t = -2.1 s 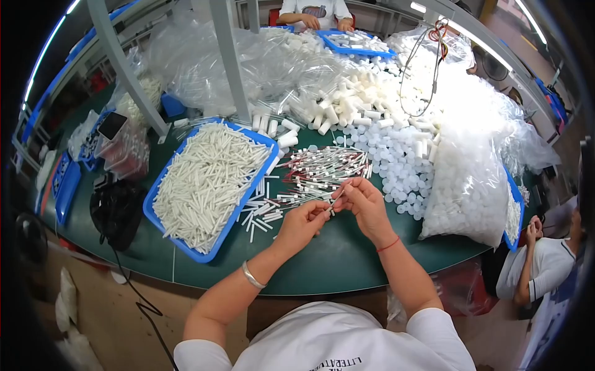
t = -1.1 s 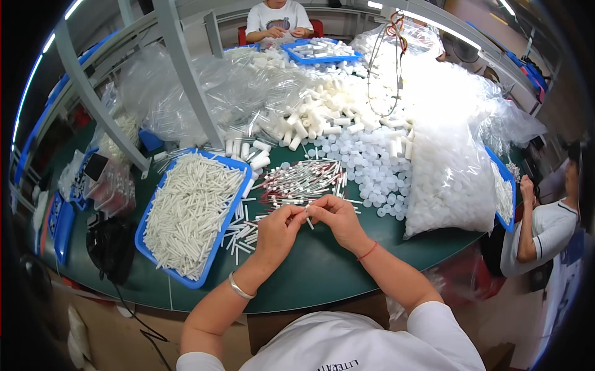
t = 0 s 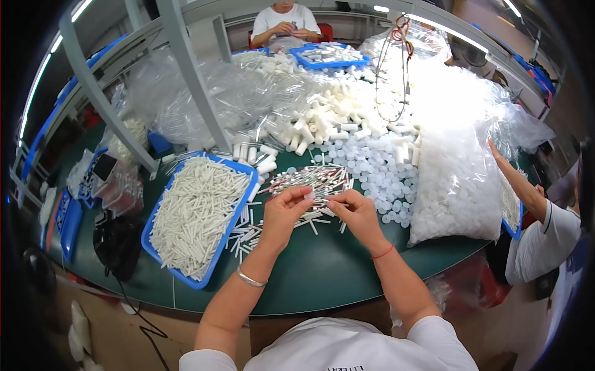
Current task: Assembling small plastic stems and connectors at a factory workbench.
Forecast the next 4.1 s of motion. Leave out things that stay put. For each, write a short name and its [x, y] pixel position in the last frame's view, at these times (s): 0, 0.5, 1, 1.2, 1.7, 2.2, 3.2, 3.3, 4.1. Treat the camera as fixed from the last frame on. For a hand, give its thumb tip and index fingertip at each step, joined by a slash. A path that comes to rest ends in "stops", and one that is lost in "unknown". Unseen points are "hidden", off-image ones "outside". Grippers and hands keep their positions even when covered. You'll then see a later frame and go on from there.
thin wired stem with white sleeve: [331, 200] [330, 207] [328, 212] [324, 215] [330, 211] [347, 193] hidden hidden hidden
translucent round cap: [310, 196] [301, 206] [310, 213] [312, 215] [322, 213] [335, 197] [313, 208] [313, 208] hidden
white cylindrical housing: [267, 168] [267, 168] [267, 168] [267, 168] [267, 168] [277, 182] [305, 218] [305, 218] [317, 214]
left hand: [310, 201]/[309, 187] [303, 212]/[300, 193] [309, 218]/[309, 206] [308, 219]/[311, 209] [321, 216]/[320, 205] [271, 171]/[270, 165] [308, 210]/[313, 204] [307, 210]/[313, 205] [314, 199]/[311, 190]
right hand: [330, 203]/[329, 199] [327, 210]/[328, 206] [324, 215]/[324, 210] [320, 218]/[321, 213] [327, 211]/[328, 215] [338, 195]/[339, 197] [319, 212]/[321, 206] [318, 213]/[320, 206] [320, 221]/[319, 207]

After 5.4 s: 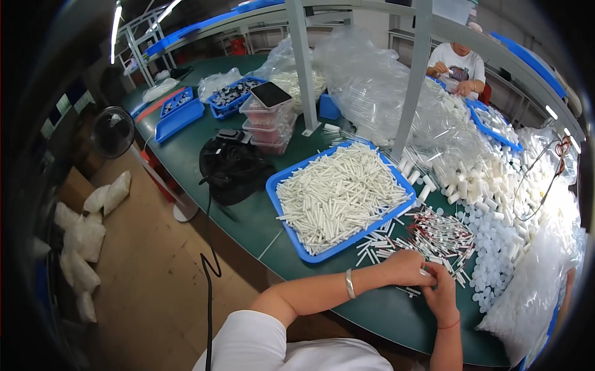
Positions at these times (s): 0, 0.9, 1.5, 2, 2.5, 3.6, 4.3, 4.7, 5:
white cylindrical housing: [425, 273] [427, 275] [428, 277] [447, 293] outside hidden hidden hidden hidden
thin wired stem with white sleeve: [409, 293] [409, 293] [409, 293] [409, 293] [409, 293] [428, 274] [425, 284] [442, 289] [478, 305]
left hand: [432, 280]/[415, 273] [437, 273]/[428, 284] [432, 259]/[425, 281] [447, 262]/[444, 289] [431, 275]/[434, 267] [416, 268]/[419, 265] [413, 281]/[416, 276] [445, 276]/[453, 263] [471, 275]/[475, 268]
right hand: [423, 280]/[429, 265] [437, 279]/[427, 262] [437, 268]/[422, 254] [425, 312]/[454, 274] outside [427, 282]/[431, 280] [421, 290]/[427, 274] [445, 297]/[448, 293] [468, 312]/[469, 309]

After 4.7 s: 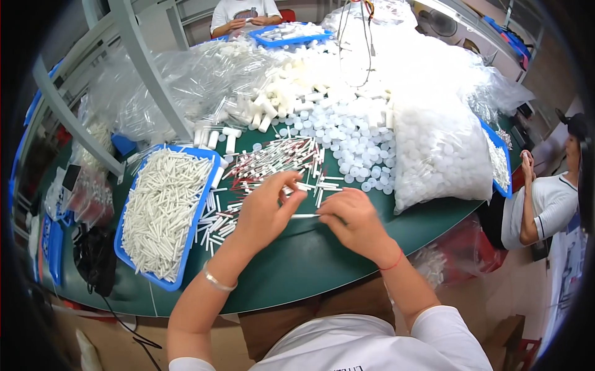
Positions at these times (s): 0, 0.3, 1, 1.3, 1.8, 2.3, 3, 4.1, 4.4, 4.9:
thin wired stem with white sleeve: [307, 216] [372, 195] [355, 187] [328, 211] [299, 214] [310, 183] [302, 188] [306, 187] [307, 185] [297, 199]
translucent round cap: hidden hidden [329, 175] hidden hidden hidden [281, 205] [283, 206] [286, 206] [286, 210]
left hand: [303, 200]/[300, 183] [344, 172]/[341, 163] [323, 166]/[331, 168] [315, 206]/[314, 197] [296, 218]/[295, 212] [263, 198]/[270, 188] [270, 195]/[289, 193] [270, 195]/[284, 197] [274, 198]/[288, 198] [278, 201]/[286, 201]
right hand: [324, 218]/[322, 213] [368, 209]/[368, 204] [359, 199]/[358, 196] [339, 211]/[338, 206] [305, 215]/[308, 211] [312, 185]/[313, 183] [304, 196]/[299, 190] [306, 196]/[302, 190] [307, 192]/[302, 186] [296, 208]/[294, 202]

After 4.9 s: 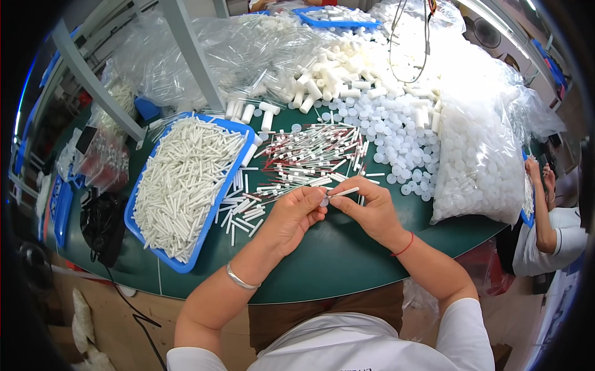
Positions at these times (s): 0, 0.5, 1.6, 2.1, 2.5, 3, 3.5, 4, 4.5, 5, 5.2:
translucent round cap: [324, 201] [327, 193] [341, 176] hidden hidden hidden hidden hidden hidden hidden hidden
white cylindrical housing: [267, 122] [267, 122] [334, 184] [324, 194] [339, 184] [349, 176] [342, 191] [330, 204] [329, 211] [328, 219] [329, 220]
left hand: [318, 190]/[324, 191] [331, 195]/[325, 186] [335, 183]/[335, 170] [320, 191]/[315, 171] [326, 154]/[322, 142] [285, 118]/[287, 102] [323, 193]/[321, 185] [328, 196]/[327, 212] [328, 203]/[329, 225] [327, 200]/[332, 226] [325, 194]/[331, 222]
right hand: [336, 201]/[335, 194] [336, 196]/[331, 192] [347, 183]/[346, 172] [347, 191]/[341, 181] [343, 198]/[343, 179] [348, 187]/[351, 172] [345, 200]/[340, 184] [333, 210]/[329, 178] [332, 221]/[310, 197] [337, 207]/[310, 196] [335, 205]/[310, 192]

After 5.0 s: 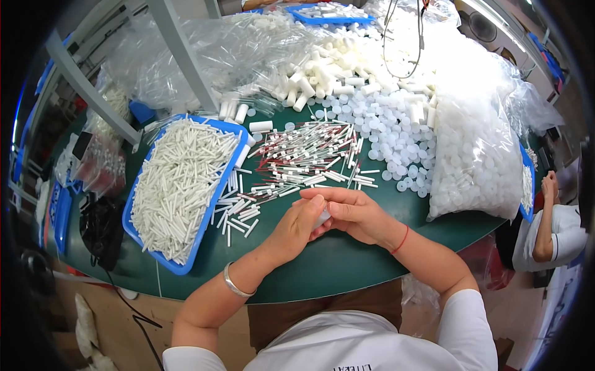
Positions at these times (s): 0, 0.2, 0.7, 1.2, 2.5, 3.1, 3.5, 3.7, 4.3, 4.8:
white cylindrical housing: [322, 218] [322, 219] [325, 234] [420, 290] hidden hidden hidden hidden hidden hidden
thin wired stem with white sleeve: hidden hidden hidden hidden hidden [308, 204] [306, 213] [307, 207] [321, 190] [381, 147]
left hand: [320, 199]/[327, 225] [318, 193]/[326, 221] [316, 197]/[346, 214] [313, 237]/[310, 234] [261, 218]/[263, 214] [299, 209]/[302, 201] [300, 211]/[299, 206] [300, 211]/[299, 205] [319, 181]/[312, 170] [335, 114]/[335, 108]
right hand: [331, 206]/[304, 195] [329, 204]/[304, 191] [332, 254]/[322, 206] [416, 302]/[423, 273] [337, 156]/[335, 150] [317, 206]/[315, 200] [319, 213]/[311, 203] [323, 209]/[311, 192] [329, 198]/[327, 193] [375, 147]/[374, 142]

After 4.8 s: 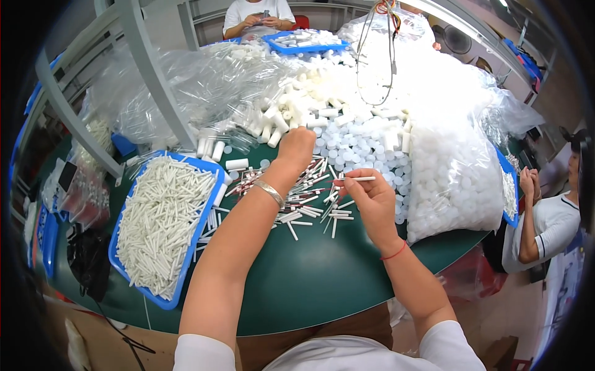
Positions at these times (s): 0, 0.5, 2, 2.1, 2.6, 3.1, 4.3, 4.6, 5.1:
thin wired stem with white sleeve: [356, 179] [339, 188] [344, 189] [352, 187] hidden hidden hidden hidden hidden
translucent round cap: hidden [306, 195] [326, 194] [334, 191] [319, 198] [305, 205] hidden hidden hidden
white cylindrical housing: [237, 164] [237, 164] [237, 164] [245, 168] [292, 189] [297, 217] [323, 197] [320, 199] [288, 229]
left hand: [312, 146]/[312, 139] [310, 203]/[309, 186] [302, 182]/[299, 167] [262, 158]/[259, 145] [295, 192]/[290, 181] [298, 208]/[306, 205] [265, 151]/[269, 138] [307, 207]/[303, 194] [303, 226]/[295, 237]
right hand: [350, 180]/[349, 175] [335, 195]/[332, 186] [334, 192]/[330, 191] [338, 188]/[336, 186] [334, 194]/[329, 186] [315, 213]/[313, 204] [324, 207]/[327, 192] [324, 207]/[323, 189] [302, 244]/[298, 211]

